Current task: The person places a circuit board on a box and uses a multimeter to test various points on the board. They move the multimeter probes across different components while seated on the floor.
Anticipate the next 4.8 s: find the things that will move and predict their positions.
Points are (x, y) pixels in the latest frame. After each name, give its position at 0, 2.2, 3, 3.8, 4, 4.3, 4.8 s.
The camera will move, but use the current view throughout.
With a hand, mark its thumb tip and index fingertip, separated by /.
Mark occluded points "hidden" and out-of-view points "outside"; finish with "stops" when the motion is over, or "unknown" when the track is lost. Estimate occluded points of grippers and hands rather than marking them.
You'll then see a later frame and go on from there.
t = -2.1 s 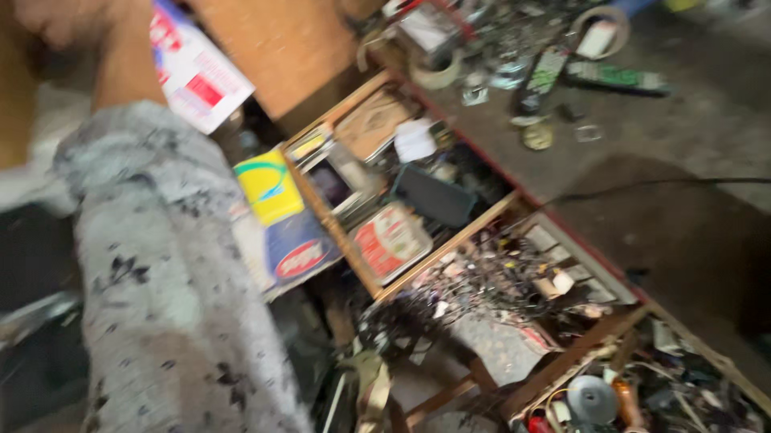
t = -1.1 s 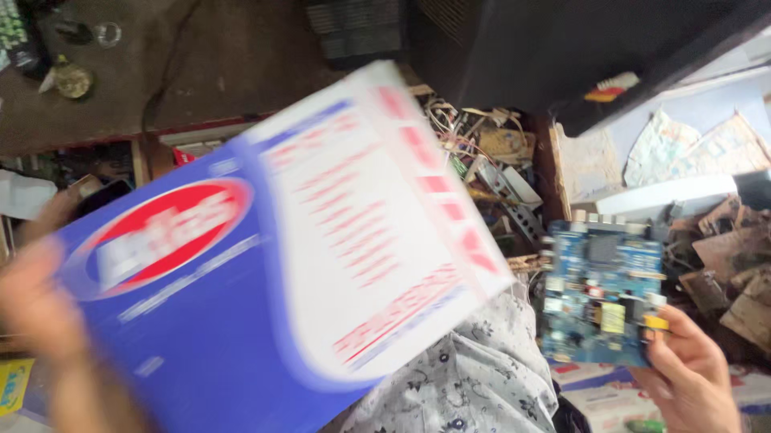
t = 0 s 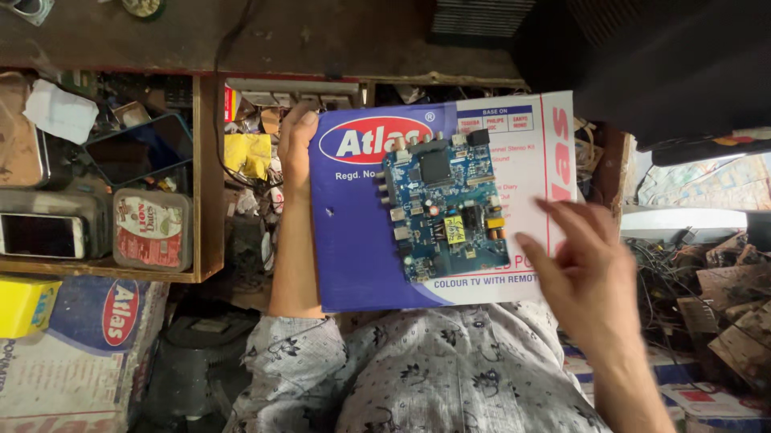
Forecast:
blue and white Atlas cardboard box: (443, 202) (418, 187) stops
grey analog multimeter: hidden outside outside (727, 333) outside (762, 373) outside
red test probe with lead: hidden hidden outside (736, 253) outside (673, 308) (767, 313)
left hand: (308, 105)/(317, 90) outside outside (627, 330)/outside (710, 323)/outside (651, 348)/(755, 313) (682, 351)/(714, 283)

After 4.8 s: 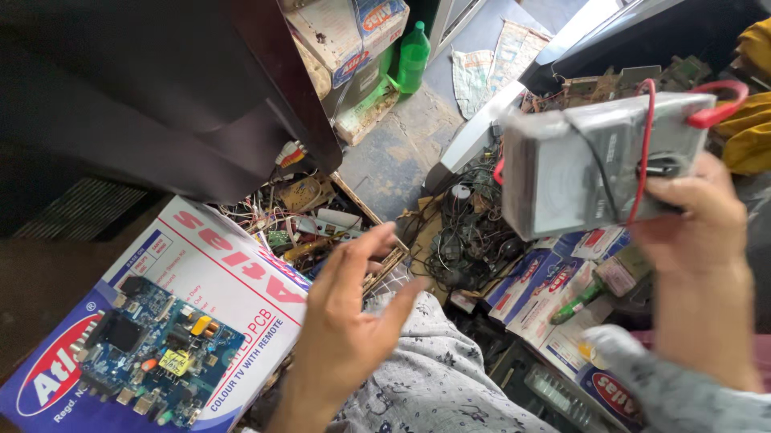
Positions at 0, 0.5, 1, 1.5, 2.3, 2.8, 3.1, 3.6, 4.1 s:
grey analog multimeter: (602, 166) (460, 211) (431, 181) (428, 181) (425, 203) (396, 189) (320, 181) outside (157, 408)
red test probe with lead: (499, 172) (461, 265) (477, 229) (476, 212) (516, 211) hidden hidden hidden hidden
left hand: (425, 285)/(389, 221) (426, 212)/(417, 201) (410, 193)/(393, 187) (417, 201)/(393, 197) (426, 231)/(383, 204) (397, 220)/(338, 155) (251, 207)/(166, 165) outside outside/(58, 422)
right hand: (648, 188)/(627, 140) (555, 208)/(481, 220) (454, 227)/(473, 218) (476, 214)/(485, 205) (538, 185)/(532, 179) (509, 284)/(554, 173) (420, 330)/(380, 278) (487, 238)/(479, 221) (443, 277)/(438, 238)

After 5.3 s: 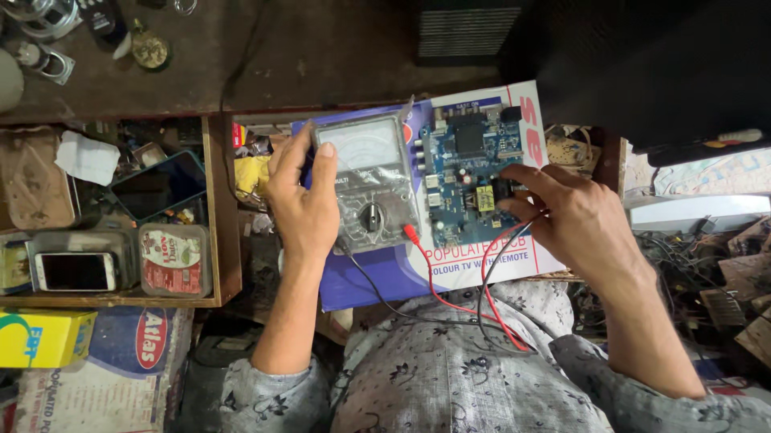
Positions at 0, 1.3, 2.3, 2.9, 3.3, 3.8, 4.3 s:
blue and white Atlas cardboard box: (428, 198) (428, 198) (428, 198) (414, 196) (409, 196) stops
red test probe with lead: (530, 223) (564, 309) (392, 266) (255, 260) (251, 255) (333, 95) outside
black test probe with lead: (536, 202) (617, 334) (647, 283) (575, 262) (576, 272) (753, 217) (706, 176)
black CRT television: (626, 54) (626, 54) (626, 54) (626, 54) (626, 54) (626, 54) outside
left hand: (328, 150)/(314, 126) (555, 303)/(571, 281) (406, 261)/(414, 236) (265, 253)/(282, 247) (255, 249)/(277, 247) (330, 91)/(361, 101) outside
right hand: (506, 205)/(508, 176) (574, 321)/(586, 296) (668, 244)/(595, 242) (531, 238)/(549, 212) (556, 244)/(562, 221) (734, 155)/outside (714, 117)/outside

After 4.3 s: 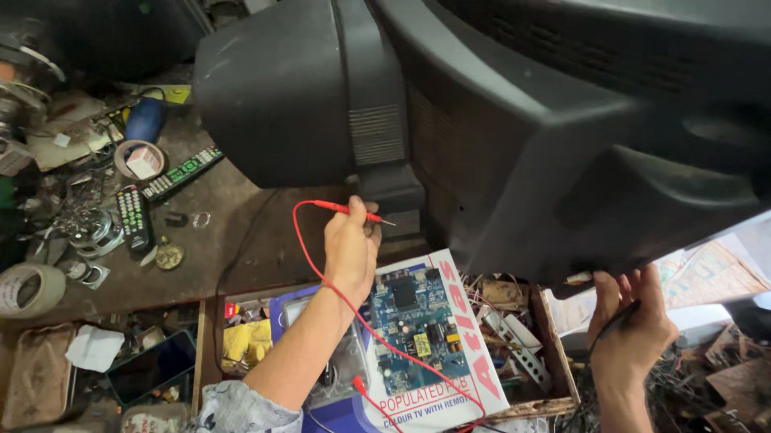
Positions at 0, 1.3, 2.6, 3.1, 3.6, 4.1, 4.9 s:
blue and white Atlas cardboard box: (385, 355) (385, 355) (432, 339) (435, 347) stops
blue circuit board: (416, 327) (416, 327) (416, 327) (416, 327) (477, 342) (478, 354) (475, 352)
red test probe with lead: (352, 212) (214, 325) (314, 355) (264, 413) (437, 430) outside outside
black test probe with lead: (620, 316) (613, 389) (565, 361) outside (532, 397) (546, 402) outside
black CRT television: (518, 120) (501, 241) stops
left hand: (354, 197)/(373, 207) (218, 327)/(233, 319) (305, 342)/(326, 354) (269, 415)/(295, 408) (472, 429)/(463, 411) outside/(453, 430) outside
right hand: (603, 270)/(638, 249) (562, 335)/(570, 315) (544, 359)/(533, 323) (616, 395)/(612, 380) (497, 369)/(498, 348) (506, 374)/(505, 358) outside/(528, 424)

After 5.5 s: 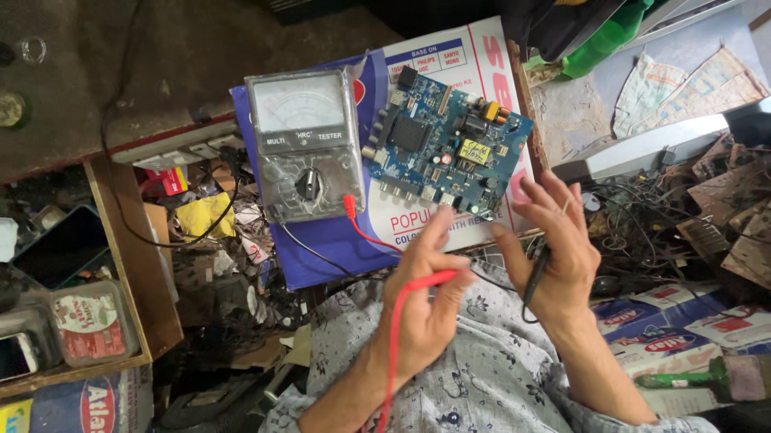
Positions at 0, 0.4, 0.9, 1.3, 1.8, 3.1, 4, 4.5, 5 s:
blue circuit board: (448, 144) (447, 144) (462, 154) (462, 155) (456, 155) (448, 157) stops
red test probe with lead: (434, 279) (388, 269) (378, 269) (400, 271) (428, 242) (429, 226) (430, 224) (438, 222) (438, 224)
black test probe with lead: (538, 271) (499, 254) (499, 308) (540, 288) (530, 282) (512, 251) stops
left hand: (469, 275)/(458, 257) (424, 262)/(420, 251) (411, 262)/(408, 248) (432, 264)/(424, 247) (457, 225)/(448, 209) (451, 220)/(442, 203) (452, 216)/(444, 202) (457, 215)/(448, 200) (459, 218)/(449, 205)
right hand: (494, 226)/(516, 200) (456, 217)/(484, 191) (459, 261)/(479, 246) (507, 241)/(529, 225) (493, 238)/(508, 221) (494, 236)/(506, 228) (491, 235)/(499, 230) (491, 236)/(495, 231) (505, 235)/(510, 228)

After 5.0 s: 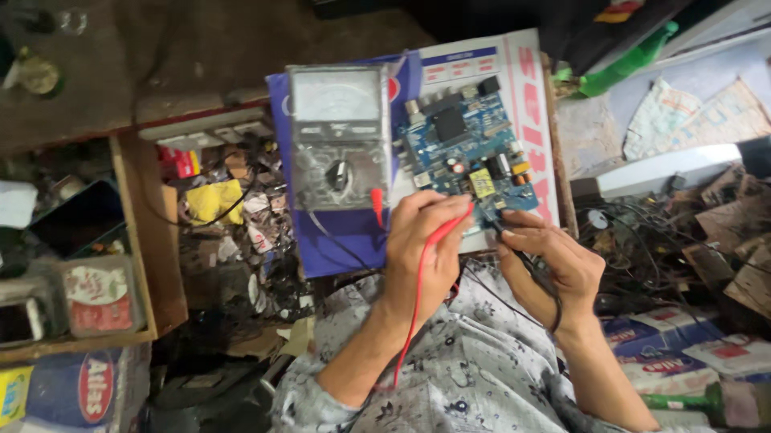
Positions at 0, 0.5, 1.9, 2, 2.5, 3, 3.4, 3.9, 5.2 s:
red test probe with lead: (449, 225) (438, 245) (443, 218) (446, 220) (468, 237) (467, 237) (467, 238) (467, 243) (463, 232)
black test probe with lead: (520, 253) (544, 244) (563, 280) (555, 280) (533, 260) (531, 257) (531, 258) (541, 267) (530, 250)
left hand: (470, 221)/(462, 207) (462, 238)/(449, 232) (467, 211)/(456, 206) (471, 213)/(459, 208) (488, 229)/(481, 223) (486, 228)/(479, 222) (485, 230)/(480, 225) (480, 232)/(480, 228) (482, 221)/(473, 217)
right hand: (513, 242)/(518, 235) (520, 238)/(527, 229) (542, 254)/(556, 263) (532, 254)/(545, 263) (519, 245)/(530, 251) (517, 242)/(527, 246) (516, 242)/(527, 244) (523, 241)/(534, 248) (506, 225)/(517, 222)

